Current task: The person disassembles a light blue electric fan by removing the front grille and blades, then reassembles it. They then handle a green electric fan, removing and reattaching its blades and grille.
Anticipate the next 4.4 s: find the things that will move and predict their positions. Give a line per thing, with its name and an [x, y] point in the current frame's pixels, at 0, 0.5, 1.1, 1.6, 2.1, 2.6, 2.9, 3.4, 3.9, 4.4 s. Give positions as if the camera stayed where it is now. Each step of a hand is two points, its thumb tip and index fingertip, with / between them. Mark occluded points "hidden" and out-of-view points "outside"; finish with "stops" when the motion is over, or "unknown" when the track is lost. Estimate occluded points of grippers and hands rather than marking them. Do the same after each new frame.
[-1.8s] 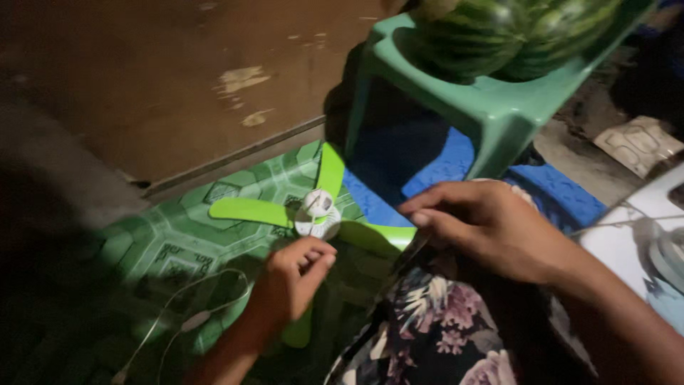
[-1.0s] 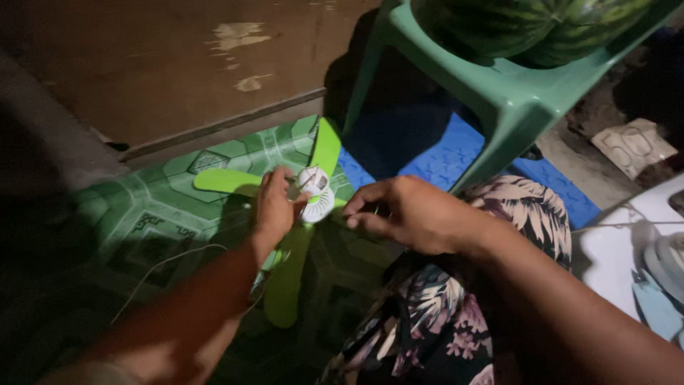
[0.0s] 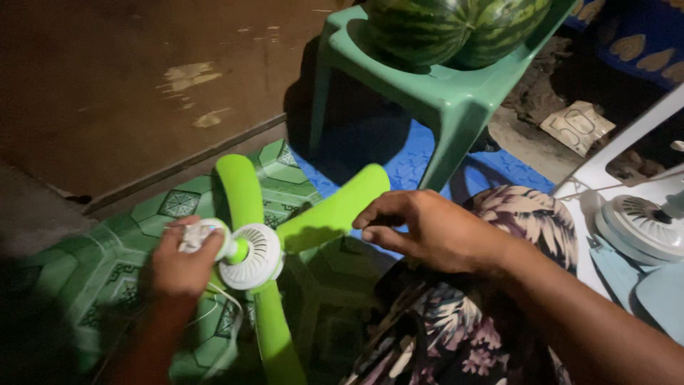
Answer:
green and white electric fan: [250, 257] [237, 237] [423, 250] [424, 262] [489, 230] [671, 172] outside outside outside outside
left hand: [217, 235]/[201, 222] [128, 150]/[100, 92] [250, 103]/[260, 58] [322, 182]/[320, 165] [400, 123]/[403, 125] outside/[634, 108] outside outside outside outside
right hand: [366, 238]/[359, 230] [428, 169]/[444, 135] [540, 195]/[566, 113] [550, 201]/[565, 121] outside outside outside outside outside outside

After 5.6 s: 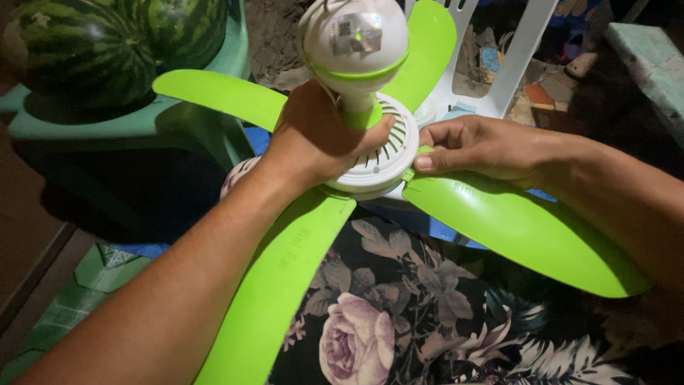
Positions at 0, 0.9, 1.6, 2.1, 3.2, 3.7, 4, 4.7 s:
green and white electric fan: [369, 145] [391, 113] [383, 102] [381, 107] [384, 107] [389, 105] [385, 106] [381, 96]
left hand: [391, 127]/[368, 101] [442, 169]/[346, 14] [382, 134]/[386, 115] [379, 115]/[379, 100] [375, 103]/[394, 103] [381, 103]/[392, 103] [374, 102]/[393, 101] [370, 99]/[383, 99]
right hand: [420, 161]/[406, 168] [431, 151]/[431, 164] [430, 152]/[425, 160] [420, 155]/[417, 169] [417, 157]/[408, 173] [421, 151]/[409, 178] [418, 156]/[405, 177] [412, 143]/[400, 174]

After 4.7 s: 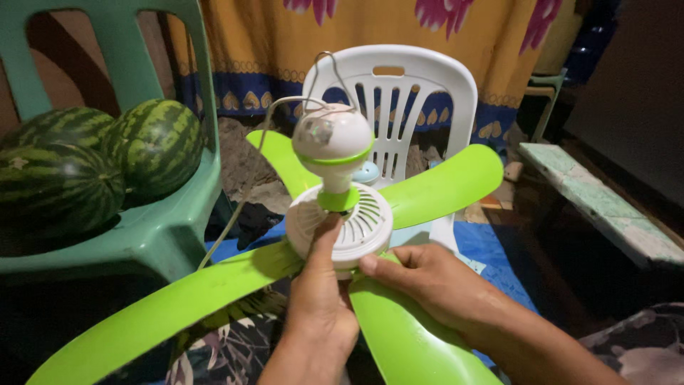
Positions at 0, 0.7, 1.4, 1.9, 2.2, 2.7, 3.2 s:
green and white electric fan: [340, 222] [325, 219] [320, 208] [321, 204] [322, 206] [319, 203] [319, 196]
left hand: [331, 225]/[343, 221] [318, 221]/[328, 211] [314, 212]/[324, 204] [313, 208]/[322, 198] [314, 208]/[321, 196] [313, 208]/[322, 196] [313, 198]/[321, 188]
right hand: [366, 262]/[361, 288] [352, 264]/[339, 277] [352, 251]/[343, 266] [357, 256]/[353, 270] [355, 254]/[344, 263] [357, 243]/[344, 262] [353, 241]/[346, 261]

